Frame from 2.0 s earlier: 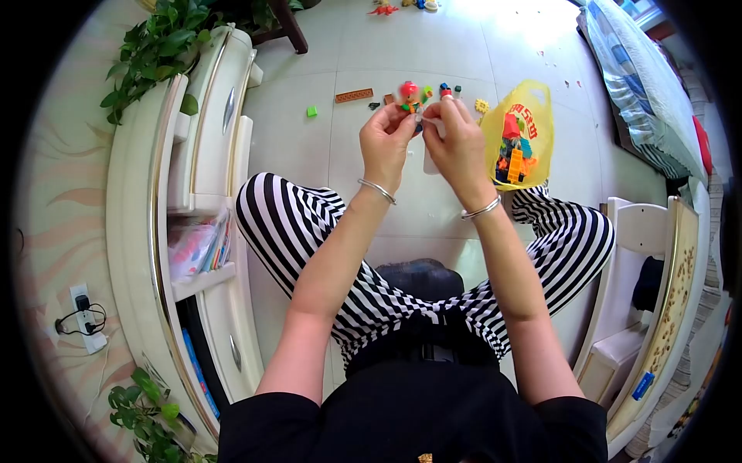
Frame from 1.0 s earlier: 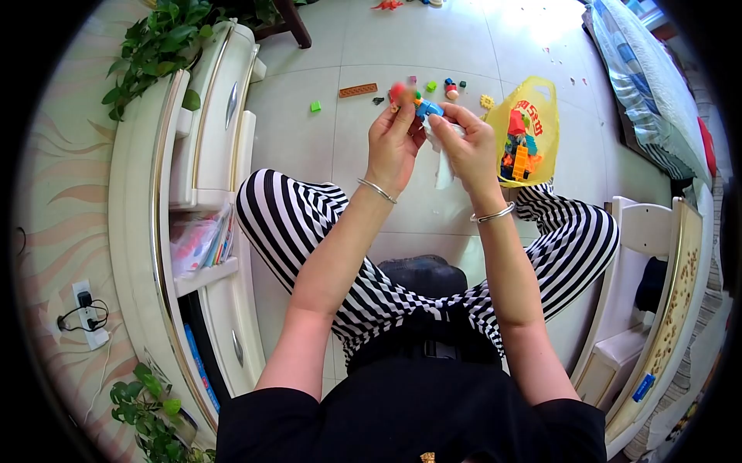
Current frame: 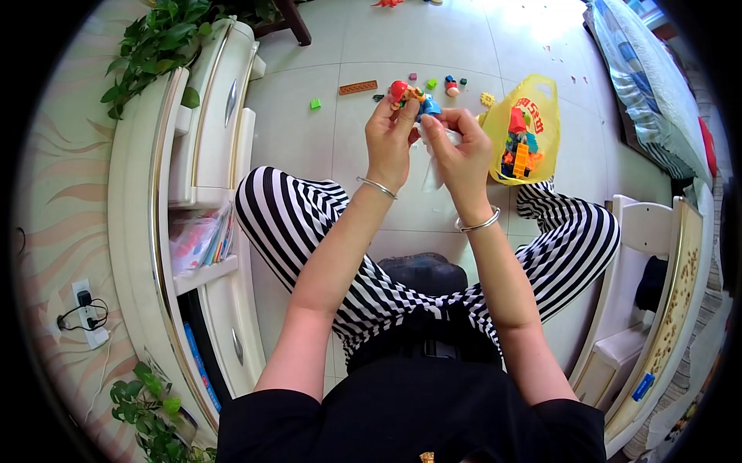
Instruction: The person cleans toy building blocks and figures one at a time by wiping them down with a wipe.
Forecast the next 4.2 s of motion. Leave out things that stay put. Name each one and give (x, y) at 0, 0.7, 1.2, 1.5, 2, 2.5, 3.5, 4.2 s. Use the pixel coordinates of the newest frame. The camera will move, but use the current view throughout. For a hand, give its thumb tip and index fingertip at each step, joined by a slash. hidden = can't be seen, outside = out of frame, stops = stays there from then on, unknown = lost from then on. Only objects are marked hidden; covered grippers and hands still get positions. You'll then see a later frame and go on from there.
white wet wipe: (434, 162) (425, 136) (427, 151) (435, 153) (449, 146) (441, 150) (468, 135) (445, 152)
toy figure with red cap and blue legs: (414, 98) (399, 101) (400, 109) (403, 112) (406, 92) (413, 97) (427, 101) (421, 109)
left hand: (411, 101)/(414, 93) (395, 99)/(408, 94) (391, 106)/(401, 95) (395, 112)/(411, 96) (401, 95)/(402, 79) (403, 99)/(408, 91) (421, 103)/(429, 91) (417, 108)/(424, 104)
right hand: (425, 120)/(437, 118) (427, 115)/(432, 108) (425, 117)/(429, 109) (436, 121)/(440, 114) (425, 112)/(433, 98) (421, 120)/(424, 108) (443, 96)/(452, 89) (435, 125)/(443, 122)

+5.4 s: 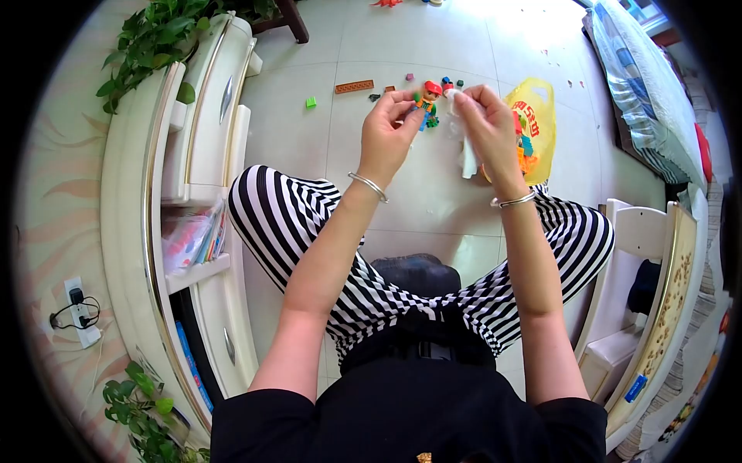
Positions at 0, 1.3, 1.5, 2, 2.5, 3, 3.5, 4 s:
white wet wipe: (466, 141) (445, 132) (450, 127) (462, 134) (454, 126) (452, 126) (432, 133) (438, 141)
left hand: (423, 111)/(419, 100) (420, 106)/(415, 90) (417, 107)/(422, 95) (405, 105)/(432, 102) (407, 100)/(432, 103) (400, 98)/(429, 96) (392, 94)/(427, 88) (407, 101)/(433, 97)
right hand: (451, 101)/(451, 107) (448, 108)/(452, 105) (449, 102)/(449, 97) (451, 111)/(441, 94) (449, 102)/(451, 98) (452, 106)/(458, 100) (438, 133)/(439, 127) (440, 138)/(445, 131)

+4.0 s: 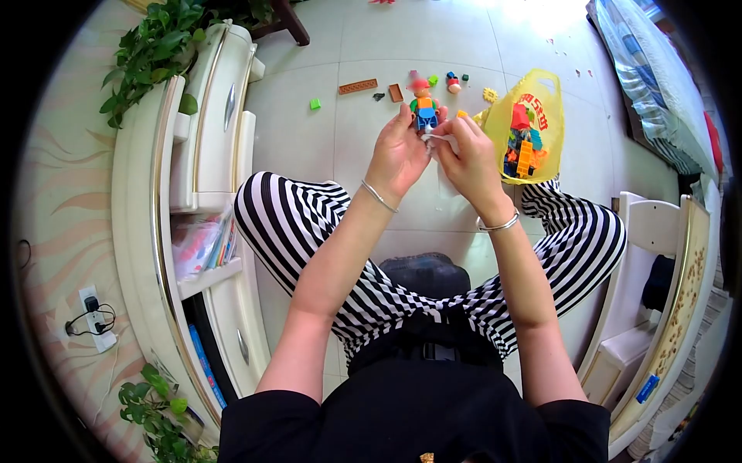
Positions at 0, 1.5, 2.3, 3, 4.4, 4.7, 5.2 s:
white wet wipe: (436, 142) (514, 155) (444, 135) (447, 126) (444, 133) (430, 135) (444, 132)
toy figure with red cap and blue legs: (424, 105) (534, 127) hidden hidden hidden hidden hidden
green flower-shaped toy piece: (439, 117) (439, 117) (439, 117) (440, 107) (425, 100) (418, 81) (415, 80)
left hand: (401, 104)/(430, 97) (514, 136)/(516, 137) (437, 119)/(436, 115) (440, 111)/(437, 106) (415, 103)/(427, 97) (404, 86)/(416, 80) (403, 86)/(416, 76)
right hand: (439, 140)/(443, 132) (527, 137)/(521, 136) (451, 120)/(449, 123) (454, 111)/(452, 113) (444, 96)/(445, 93) (427, 98)/(433, 98) (438, 93)/(445, 90)

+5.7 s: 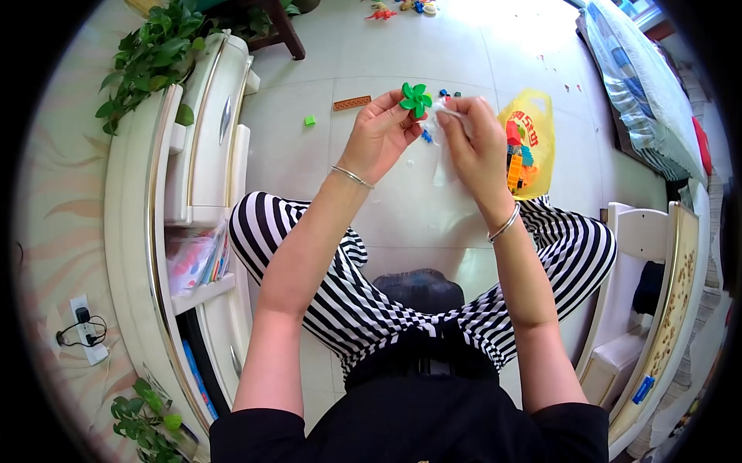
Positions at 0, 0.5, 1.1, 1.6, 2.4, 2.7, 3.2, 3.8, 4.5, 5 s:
white wet wipe: (442, 145) (470, 133) (450, 145) (440, 145) (439, 144) (447, 145) (500, 174) (517, 180) (438, 151) (431, 151)
green flower-shaped toy piece: (415, 100) (426, 108) (418, 112) (409, 122) (417, 105) (425, 109) (503, 147) hidden hidden hidden
left hand: (404, 104)/(411, 95) (422, 113)/(421, 103) (423, 123)/(417, 99) (424, 132)/(430, 109) (422, 116)/(422, 94) (416, 114)/(421, 101) (499, 151)/(502, 142) (519, 157)/(515, 151) (429, 133)/(433, 131) (423, 137)/(423, 131)
right hand: (444, 116)/(450, 112) (465, 108)/(463, 106) (444, 119)/(447, 112) (432, 118)/(426, 110) (434, 124)/(438, 118) (440, 128)/(438, 126) (508, 147)/(505, 143) (530, 166)/(527, 163) (442, 138)/(442, 137) (436, 139)/(435, 140)

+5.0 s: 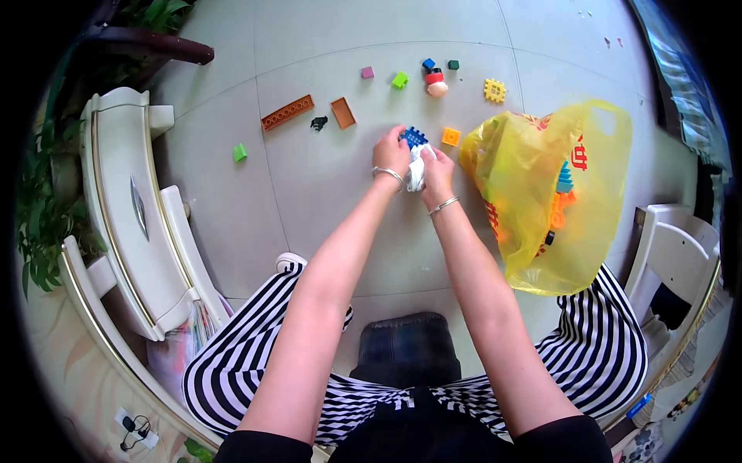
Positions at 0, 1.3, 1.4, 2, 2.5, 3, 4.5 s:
white wet wipe: (417, 167) (360, 442) (341, 450) (334, 453) (323, 461) (308, 452) outside
blue toothed square block: (413, 138) (332, 412) (318, 421) (299, 405) (282, 405) (284, 410) (350, 411)
left hand: (403, 141)/(403, 129) (283, 409)/(348, 429) (284, 423)/(341, 445) (243, 400)/(291, 419) (230, 403)/(289, 421) (231, 411)/(297, 428) (366, 430)/(353, 422)
right hand: (424, 148)/(423, 146) (348, 441)/(346, 445) (329, 447)/(325, 451) (322, 447)/(305, 455) (307, 455)/(299, 461) (294, 446)/(285, 455) outside

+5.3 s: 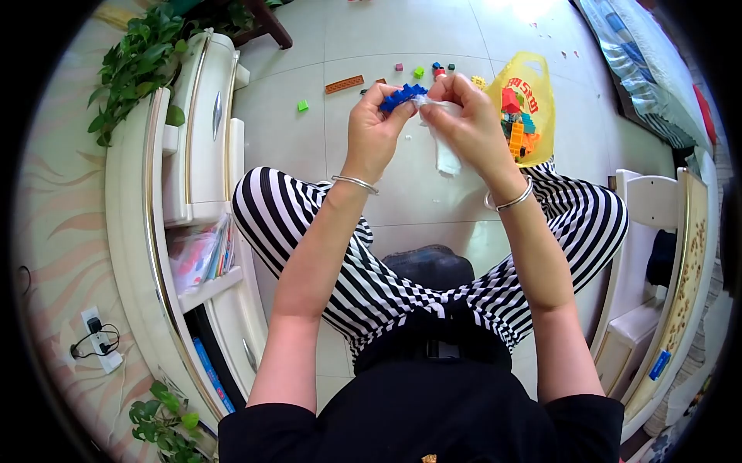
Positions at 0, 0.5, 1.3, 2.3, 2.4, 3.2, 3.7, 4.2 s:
white wet wipe: (444, 137) (450, 128) (474, 135) (458, 134) (462, 133) (456, 132) (442, 134) (454, 130)
blue toothed square block: (402, 97) (407, 103) (422, 110) (415, 100) (417, 100) (424, 115) (404, 91) (399, 93)
left hand: (411, 102)/(409, 98) (416, 109)/(412, 104) (428, 122)/(423, 113) (412, 106)/(408, 84) (413, 107)/(411, 80) (418, 105)/(439, 102) (408, 97)/(414, 85) (391, 97)/(397, 73)
right hand: (429, 102)/(437, 97) (440, 94)/(449, 83) (449, 104)/(455, 95) (448, 107)/(460, 98) (450, 107)/(459, 98) (446, 100)/(449, 88) (430, 115)/(438, 102) (451, 106)/(457, 96)

